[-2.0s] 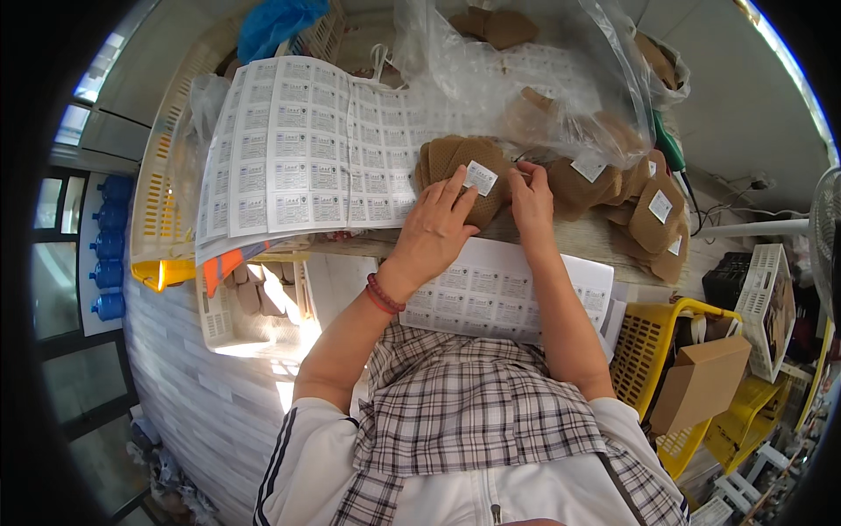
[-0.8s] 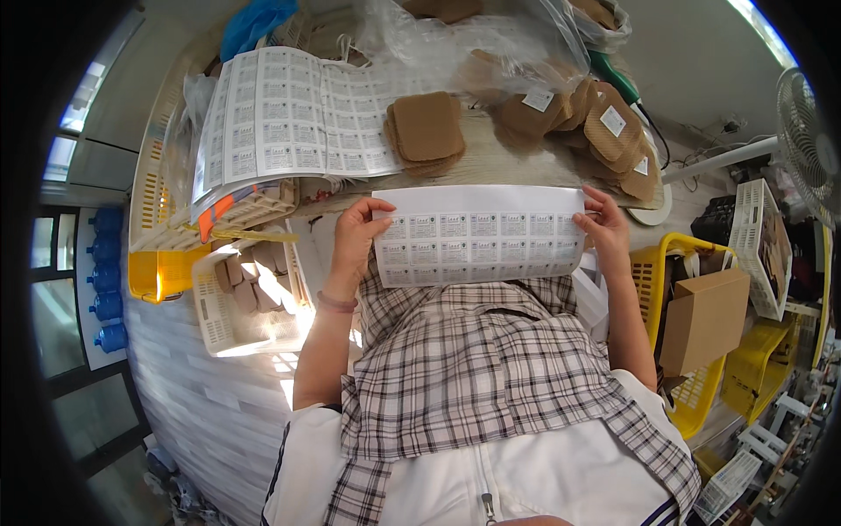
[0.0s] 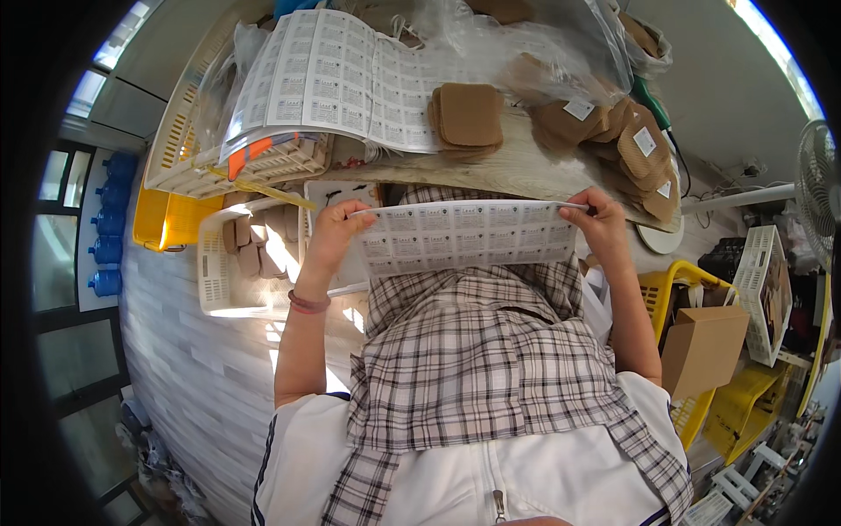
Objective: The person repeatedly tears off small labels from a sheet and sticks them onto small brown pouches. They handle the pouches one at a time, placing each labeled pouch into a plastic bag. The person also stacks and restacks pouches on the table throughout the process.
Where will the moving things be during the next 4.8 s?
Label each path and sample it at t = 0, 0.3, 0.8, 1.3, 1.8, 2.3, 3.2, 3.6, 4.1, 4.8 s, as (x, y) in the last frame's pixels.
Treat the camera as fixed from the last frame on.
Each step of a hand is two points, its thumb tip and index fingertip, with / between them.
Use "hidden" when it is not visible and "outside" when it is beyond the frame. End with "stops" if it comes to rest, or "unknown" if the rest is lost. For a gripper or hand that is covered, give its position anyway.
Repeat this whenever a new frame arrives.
white label sheet: (468, 235) (434, 238) (425, 228) (423, 226) (428, 229) (408, 202) stops
small white label: hidden hidden (501, 189) (501, 189) (499, 190) (481, 114) (475, 119) (472, 116) (471, 116) (484, 107)
left hand: (371, 221)/(374, 215) (360, 209)/(354, 201) (469, 185)/(468, 181) (469, 179)/(467, 178) (466, 180)/(464, 182) (469, 164)/(465, 165) stops
right hand: (562, 213)/(569, 204) (507, 207)/(519, 206) (519, 180)/(518, 171) (519, 176)/(519, 169) (523, 193)/(518, 189) (496, 104)/(497, 106) (485, 109)/(488, 110) (485, 110)/(489, 108) (485, 105)/(489, 90) (505, 97)/(510, 96)

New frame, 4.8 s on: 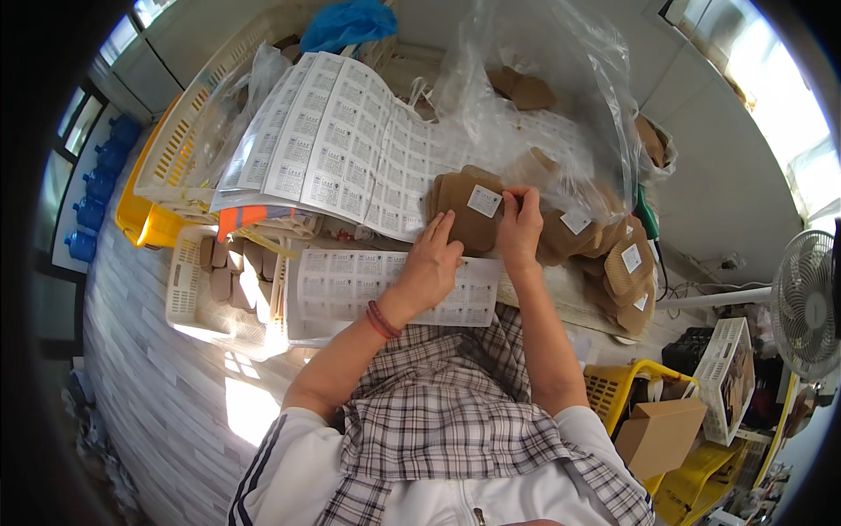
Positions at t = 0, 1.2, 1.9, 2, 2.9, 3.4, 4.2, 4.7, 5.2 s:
white label sheet: (390, 285) (424, 310) (414, 289) (414, 289) (414, 289) (414, 289) (414, 289) (419, 293) (433, 320)
brown pouch: (478, 210) (625, 252) (625, 252) (625, 252) (625, 252) (625, 252) (625, 252) hidden hidden
brown pouch: hidden (467, 214) (467, 214) (467, 214) (467, 214) (467, 214) (470, 215) (632, 238) (615, 253)
small white label: (484, 201) (628, 247) (628, 247) (628, 247) (628, 247) (628, 247) (628, 247) hidden hidden
small white label: hidden (482, 286) (507, 225) (486, 212) (471, 210) (467, 211) (472, 208) (636, 233) (617, 248)
left hand: (457, 258)/(451, 258) (478, 278)/(479, 271) (463, 272)/(456, 272) (464, 265)/(457, 265) (462, 261)/(454, 264) (458, 259)/(454, 259) (460, 265)/(453, 264) (460, 266)/(454, 262) (455, 292)/(458, 283)
right hand: (507, 195)/(512, 194) (496, 281)/(501, 276) (519, 224)/(520, 226) (501, 209)/(502, 210) (482, 204)/(485, 203) (482, 207)/(485, 194) (496, 200)/(501, 197) (656, 238)/(663, 228) (491, 294)/(493, 286)

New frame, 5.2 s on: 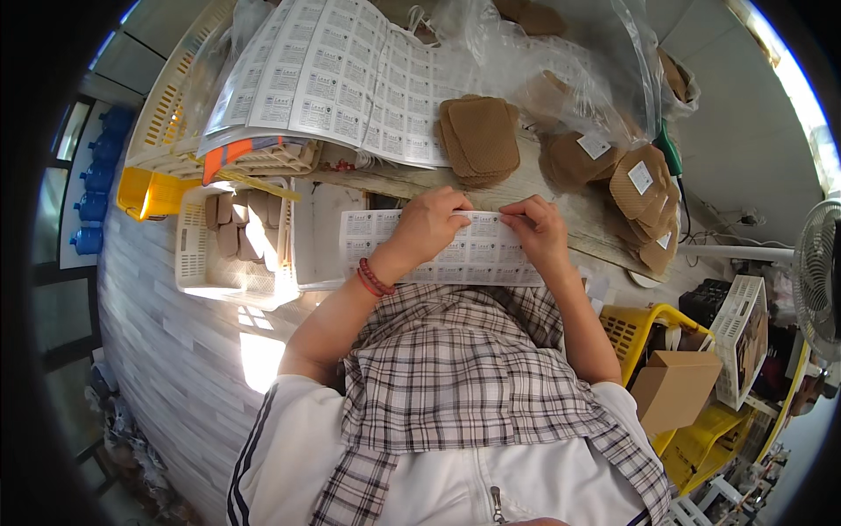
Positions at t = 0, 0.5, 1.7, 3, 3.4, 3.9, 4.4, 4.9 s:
white label sheet: (444, 250) (442, 253) (449, 225) (449, 225) (449, 225) (471, 247) (469, 250) (468, 236)
brown pouch: (484, 135) (484, 135) (484, 135) (484, 135) (515, 132) (652, 173) stops
small white label: (485, 221) (487, 223) (490, 134) (488, 136) (517, 129) (657, 170) stops
small white label: hidden hidden hidden hidden hidden hidden (476, 224) (518, 205)
left hand: (466, 219)/(469, 209) (464, 217)/(465, 211) (470, 182)/(467, 182) (467, 186)/(465, 185) (469, 195)/(468, 192) (490, 220)/(487, 210) (456, 217)/(455, 211) (454, 204)/(450, 201)
right hand: (506, 221)/(508, 213) (503, 231)/(506, 228) (500, 124)/(502, 125) (511, 111)/(510, 114) (528, 118)/(528, 116) (668, 174)/(690, 174) (499, 224)/(501, 218) (523, 193)/(525, 192)

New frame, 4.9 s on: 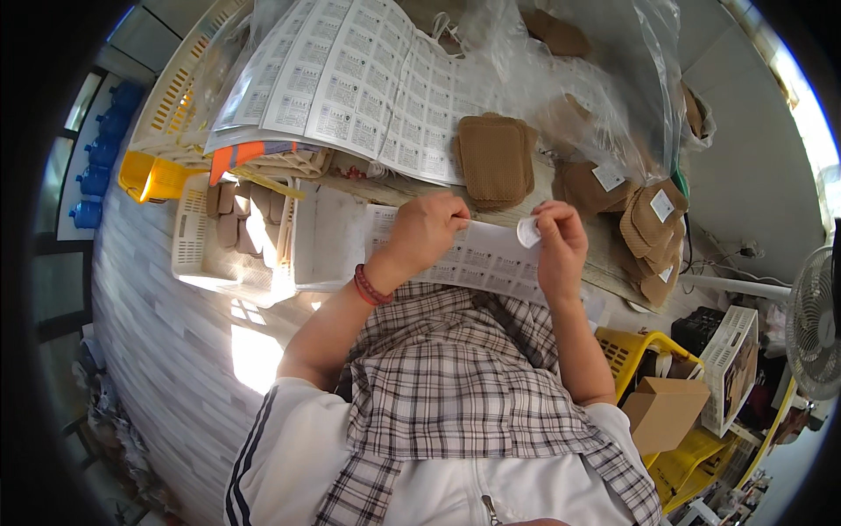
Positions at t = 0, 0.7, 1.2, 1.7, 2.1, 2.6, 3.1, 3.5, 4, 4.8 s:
white label sheet: (473, 255) (473, 252) (473, 252) (473, 252) (473, 252) (473, 252) (494, 264) (487, 269) (494, 270) (496, 267)
brown pouch: (494, 159) (494, 159) (494, 159) (494, 159) (494, 159) (507, 159) (662, 206) stops
small white label: (528, 231) (496, 156) (496, 158) (495, 157) (494, 159) (511, 152) (665, 197) stops
small white label: hidden hidden hidden hidden hidden hidden hidden (477, 239) (523, 245) (495, 160)
left hand: (464, 223)/(460, 220) (478, 204)/(476, 206) (478, 205)/(475, 207) (476, 206)/(473, 208) (475, 211)/(472, 213) (475, 213)/(472, 216) (488, 228)/(485, 224) (462, 232)/(462, 224) (457, 229)/(456, 227) (479, 218)/(477, 219)
right hand: (534, 220)/(537, 219) (509, 146)/(511, 147) (508, 147)/(510, 148) (506, 148)/(510, 145) (511, 149)/(515, 137) (536, 144)/(541, 139) (657, 196)/(675, 186) (496, 241)/(500, 234) (521, 234)/(526, 232) (505, 149)/(505, 149)

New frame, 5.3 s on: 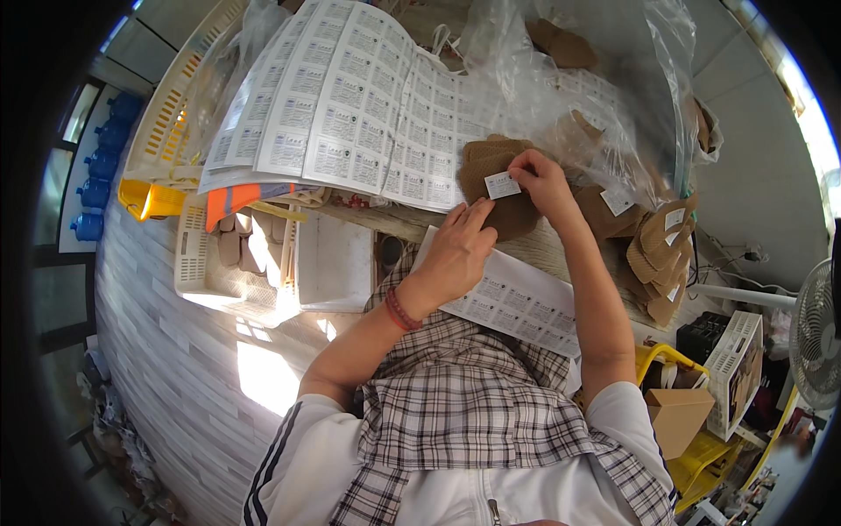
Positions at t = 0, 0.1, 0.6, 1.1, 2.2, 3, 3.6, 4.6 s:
white label sheet: (502, 292) (502, 292) (502, 292) (502, 292) (502, 292) (516, 301) (510, 314) (508, 308)
brown pouch: (502, 193) (502, 193) (502, 193) (502, 193) (502, 193) (664, 218) (658, 235) (658, 235)
small white label: (502, 185) (506, 183) (498, 185) (498, 185) (500, 185) (670, 213) (661, 232) (661, 232)
small white label: hidden hidden hidden hidden hidden hidden (472, 265) (502, 185)
left hand: (485, 246)/(482, 246) (485, 244)/(481, 246) (486, 247)/(481, 248) (494, 247)/(489, 248) (488, 241)/(483, 243) (483, 249)/(482, 246) (462, 261)/(468, 248) (485, 245)/(483, 240)
right hand: (512, 172)/(512, 171) (513, 172)/(513, 172) (508, 173)/(511, 171) (509, 174)/(512, 170) (517, 175)/(520, 168) (686, 230)/(692, 227) (491, 271)/(494, 264) (513, 172)/(513, 171)

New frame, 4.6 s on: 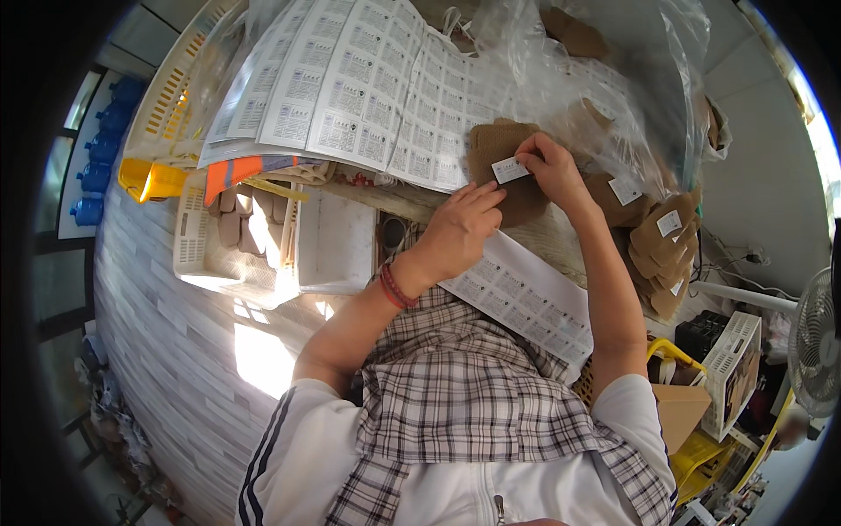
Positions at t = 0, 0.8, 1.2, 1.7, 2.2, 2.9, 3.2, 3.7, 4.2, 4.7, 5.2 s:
brown pouch: (510, 174) (510, 174) (510, 174) (510, 174) (683, 209) (673, 221) stops
small white label: (510, 168) (507, 169) (504, 171) (507, 169) (688, 206) (680, 219) stops
small white label: hidden hidden hidden hidden hidden (450, 246) (463, 247) (469, 259) (512, 159) stops
left hand: (491, 227)/(489, 223) (494, 226)/(489, 226) (494, 229)/(489, 227) (492, 229)/(487, 228) (475, 233)/(472, 230) (445, 240)/(464, 219) (454, 235)/(469, 232) (467, 227)/(462, 226) (482, 218)/(477, 218) stops
right hand: (521, 156)/(521, 155) (518, 158)/(520, 155) (515, 166)/(521, 158) (530, 157)/(532, 151) (705, 223)/(714, 219) (467, 253)/(471, 246) (471, 255)/(473, 253) (485, 273)/(486, 274) (524, 152)/(525, 152) stops

